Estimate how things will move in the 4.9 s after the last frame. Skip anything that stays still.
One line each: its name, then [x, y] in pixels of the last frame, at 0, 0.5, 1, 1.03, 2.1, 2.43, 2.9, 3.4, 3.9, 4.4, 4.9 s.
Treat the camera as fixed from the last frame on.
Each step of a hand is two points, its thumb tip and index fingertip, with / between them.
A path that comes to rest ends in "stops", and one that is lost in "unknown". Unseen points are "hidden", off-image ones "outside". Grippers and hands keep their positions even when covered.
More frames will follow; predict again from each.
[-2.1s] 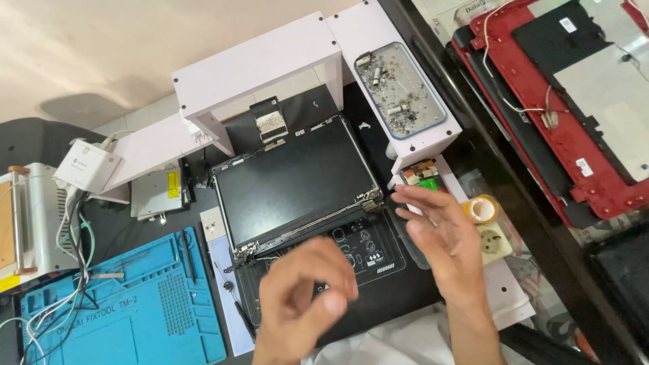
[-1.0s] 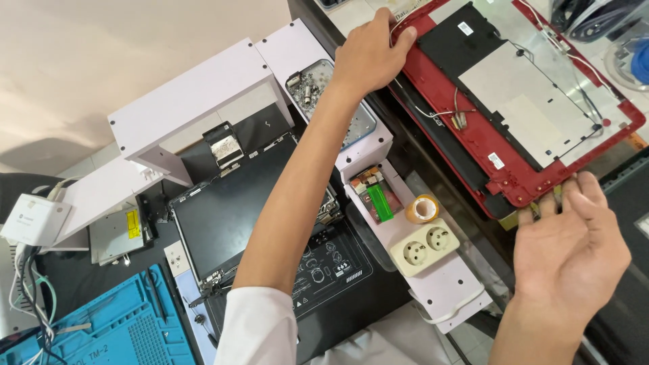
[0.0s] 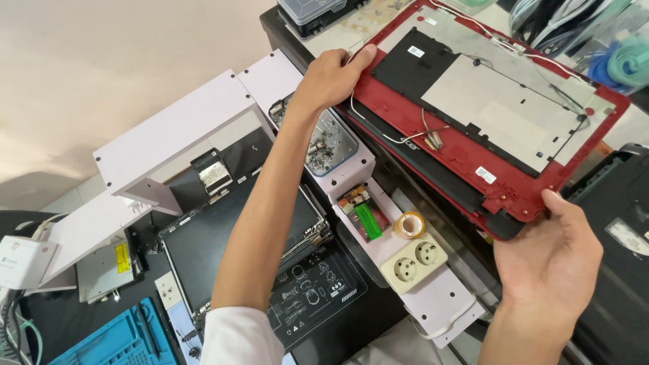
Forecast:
red laptop lid with foil-lined panel: [490, 109] [442, 138] [276, 258] [268, 268] [303, 346] [302, 344] [297, 340] stops
left hand: [371, 49]/[352, 76] [309, 74]/[295, 101] [133, 323]/[154, 301] [132, 339]/[152, 317] outside outside outside outside outside outside [165, 297]/[154, 289]
right hand: [553, 198]/[541, 165] [517, 194]/[506, 176] [367, 259]/[368, 219] [358, 265]/[359, 226] [342, 315]/[345, 285] [341, 312]/[344, 283] [335, 307]/[340, 277] [330, 310]/[339, 276] [331, 311]/[340, 275] [326, 313]/[334, 279] [253, 252]/[255, 229]

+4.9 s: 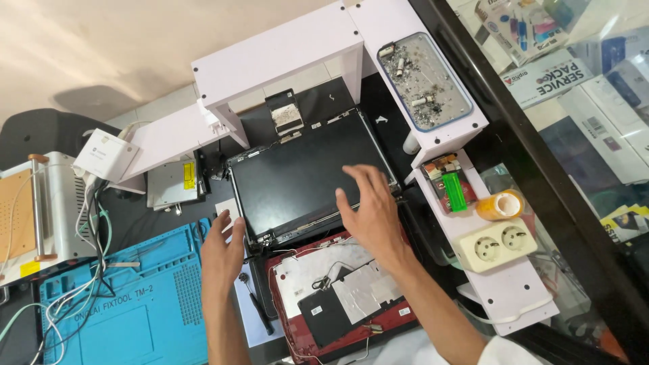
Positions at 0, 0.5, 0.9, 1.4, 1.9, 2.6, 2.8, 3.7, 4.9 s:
black laptop screen assembly: [309, 177] [308, 176] [307, 174] [305, 175] [302, 175] [306, 174] [308, 173] [292, 174] [269, 194]
left hand: [238, 219]/[224, 210] [251, 209]/[232, 204] [250, 207]/[232, 204] [249, 205]/[233, 207] [243, 202]/[235, 207] [243, 200]/[244, 206] [244, 201]/[240, 207] [227, 207]/[221, 211] [197, 242]/[201, 239]
right hand: [340, 192]/[345, 171] [360, 159]/[386, 146] [359, 158]/[383, 144] [358, 156]/[379, 144] [360, 157]/[383, 141] [362, 148]/[387, 137] [364, 145]/[390, 137] [350, 138]/[370, 137] [325, 154]/[343, 131]

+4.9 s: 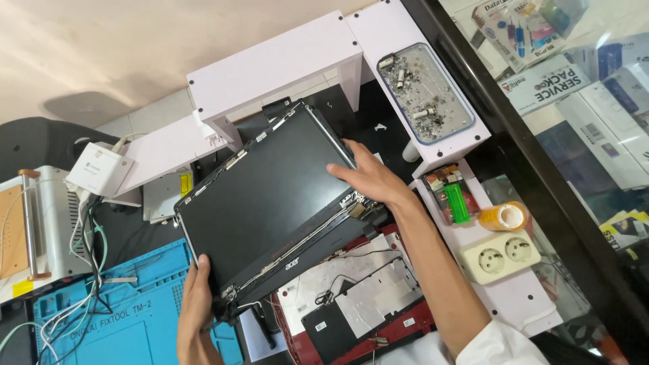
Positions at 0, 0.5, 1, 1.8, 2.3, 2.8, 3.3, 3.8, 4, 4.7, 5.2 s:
black laptop screen assembly: [274, 206] [276, 226] [400, 185] outside outside outside outside outside outside outside outside
left hand: [202, 256]/[204, 252] [186, 291]/[186, 276] [249, 205]/[247, 180] [463, 14]/[496, 3] outside outside outside outside outside outside/[467, 11] outside/[470, 14]
right hand: [330, 166]/[347, 140] [363, 191]/[373, 145] [565, 230]/[566, 168] outside outside outside outside outside outside outside outside

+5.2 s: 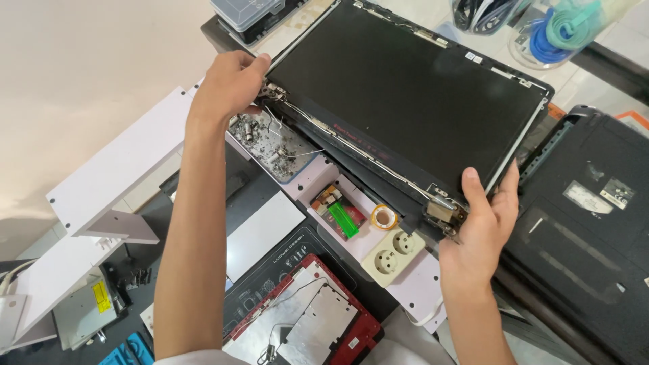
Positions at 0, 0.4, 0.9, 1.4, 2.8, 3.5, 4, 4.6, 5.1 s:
red laptop lid with foil-lined panel: [306, 317] [306, 317] [306, 317] [306, 317] [306, 317] [306, 317] [306, 317] [306, 317] [299, 336]
black laptop screen assembly: [404, 97] [409, 91] [422, 85] [423, 80] [419, 80] [421, 74] [416, 78] stops
left hand: [264, 55]/[260, 70] [265, 26]/[268, 50] [275, 12]/[279, 39] [279, 13]/[282, 42] [267, 6]/[276, 35] [262, 13]/[268, 31] [188, 135]/[198, 131] [212, 335]/[213, 328] outside/[270, 350]
right hand: [469, 172]/[502, 141] [472, 173]/[501, 137] [504, 166]/[501, 123] [488, 167]/[506, 126] [476, 164]/[515, 124] [484, 170]/[537, 135] [395, 234]/[409, 218] [301, 310]/[293, 294] outside/[284, 328]

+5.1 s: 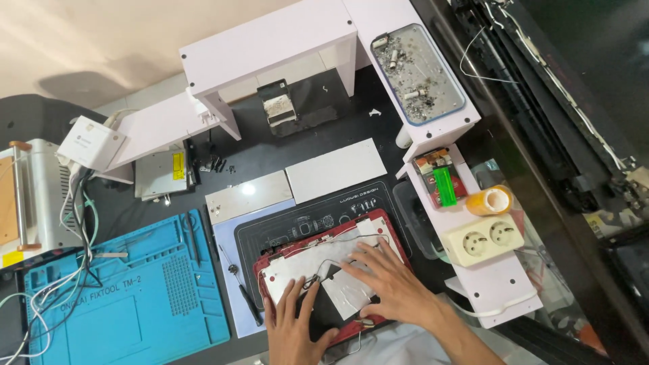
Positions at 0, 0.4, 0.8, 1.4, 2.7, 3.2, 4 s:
black T-shaped cover with foil patch: [282, 109] [282, 109] [282, 109] [282, 109] [282, 109] [281, 111] [277, 129]
left hand: [336, 332]/[316, 278] [329, 322]/[308, 273] [324, 313]/[299, 279] [278, 303]/[280, 299] [266, 274]/[264, 269] [260, 286]/[261, 281] [264, 278]/[265, 271]
right hand: [365, 319]/[342, 265] [366, 323]/[345, 264] [367, 321]/[350, 271] [365, 283]/[369, 269] [305, 200]/[305, 186] [313, 140]/[305, 106] [305, 155]/[304, 139]

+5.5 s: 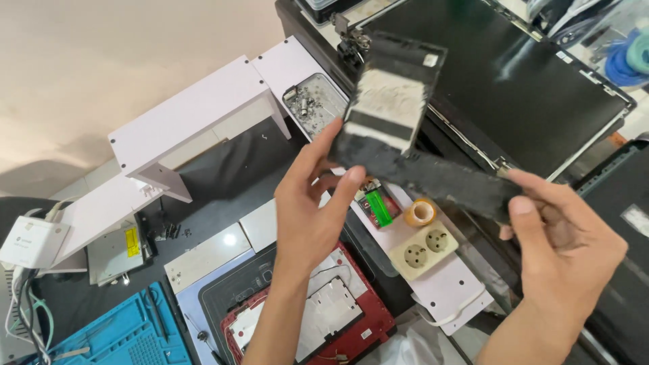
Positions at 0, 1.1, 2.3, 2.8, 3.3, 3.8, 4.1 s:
red laptop lid with foil-lined panel: [314, 312] [314, 312] [314, 312] [314, 312] [308, 322] stops
black T-shaped cover with foil patch: [396, 127] [464, 92] stops
left hand: [358, 172]/[334, 124] [256, 160]/[257, 154] [234, 183]/[232, 178] [178, 234]/[177, 233] [225, 349]/[219, 347] [240, 356]/[226, 355] [231, 356]/[222, 356]
right hand: [507, 198]/[510, 181] [337, 257]/[338, 245] [279, 248]/[288, 249] [288, 253]/[298, 254] [326, 266]/[325, 244] [340, 275]/[343, 254] [338, 273]/[343, 255]

